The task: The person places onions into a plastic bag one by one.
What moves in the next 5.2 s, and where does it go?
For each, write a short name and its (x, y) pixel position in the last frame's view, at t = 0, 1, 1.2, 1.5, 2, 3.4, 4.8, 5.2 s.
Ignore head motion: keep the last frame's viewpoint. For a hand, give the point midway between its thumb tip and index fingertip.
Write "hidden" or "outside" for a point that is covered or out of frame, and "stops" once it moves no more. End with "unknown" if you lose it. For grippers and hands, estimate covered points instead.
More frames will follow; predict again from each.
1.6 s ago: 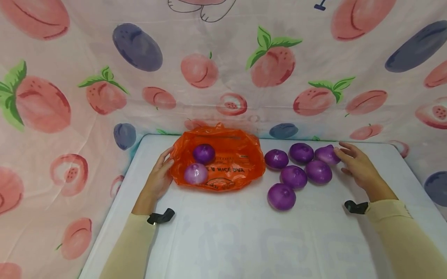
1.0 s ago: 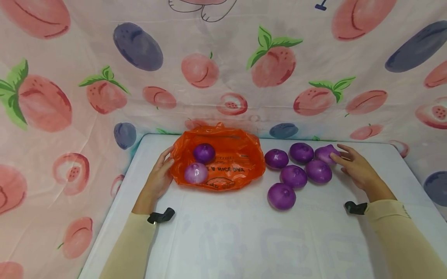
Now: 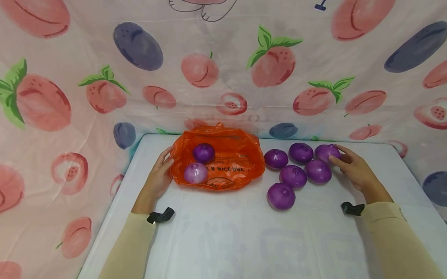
purple onion: (328, 154) (324, 148) (321, 147) (310, 146) (289, 151) (246, 156) (219, 158) (216, 158)
right hand: (332, 150) (331, 146) (326, 146) (316, 143) (294, 148) (248, 151) (217, 151) (213, 152)

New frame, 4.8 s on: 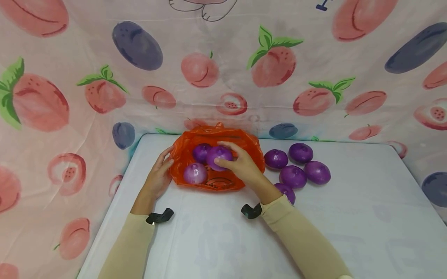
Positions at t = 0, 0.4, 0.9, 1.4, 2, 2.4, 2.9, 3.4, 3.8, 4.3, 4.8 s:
purple onion: (219, 158) (216, 159) (214, 160) (212, 159) (211, 159) (209, 159) (208, 160) (205, 158) stops
right hand: (217, 151) (213, 153) (213, 153) (212, 154) (213, 155) (212, 156) (209, 156) (210, 155) (209, 157) (211, 156) (214, 153)

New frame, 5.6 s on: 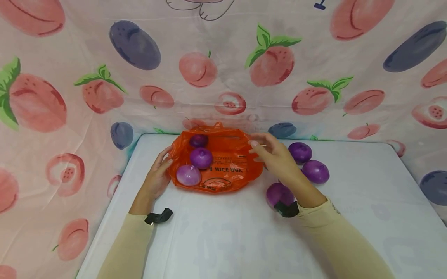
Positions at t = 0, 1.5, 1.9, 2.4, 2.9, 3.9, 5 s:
right hand: (251, 139) (322, 146) (321, 153) (317, 160) (317, 163) (316, 168) (321, 166)

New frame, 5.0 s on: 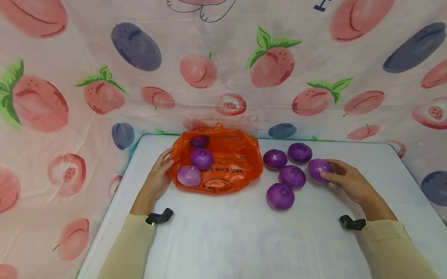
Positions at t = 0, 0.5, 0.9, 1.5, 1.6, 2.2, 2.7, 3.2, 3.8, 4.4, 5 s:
purple onion: (321, 170) (316, 169) (310, 165) (291, 164) (288, 163) (269, 161) (248, 162) (234, 160) (221, 162) (214, 164) (209, 164)
right hand: (321, 166) (318, 165) (311, 161) (292, 157) (289, 157) (270, 156) (249, 156) (234, 154) (220, 156) (213, 159) (209, 159)

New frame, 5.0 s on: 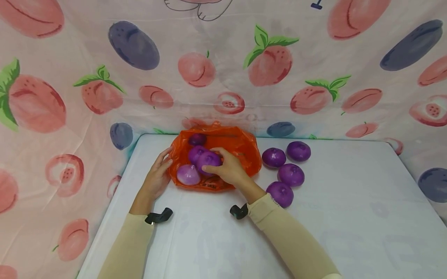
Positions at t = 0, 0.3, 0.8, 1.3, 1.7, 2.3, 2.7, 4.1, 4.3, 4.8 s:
right hand: (208, 158) (208, 158) (211, 162) (210, 165) (211, 164) (214, 160) (227, 154) (281, 146) (284, 147) (293, 144)

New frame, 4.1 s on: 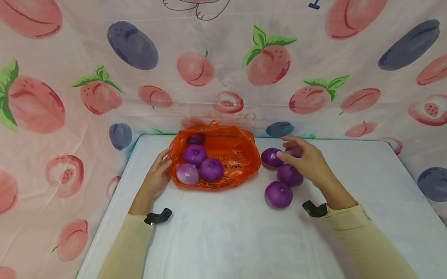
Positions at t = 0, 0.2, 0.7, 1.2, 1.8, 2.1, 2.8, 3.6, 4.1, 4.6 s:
right hand: (280, 146) (283, 146) (292, 143) (298, 143) stops

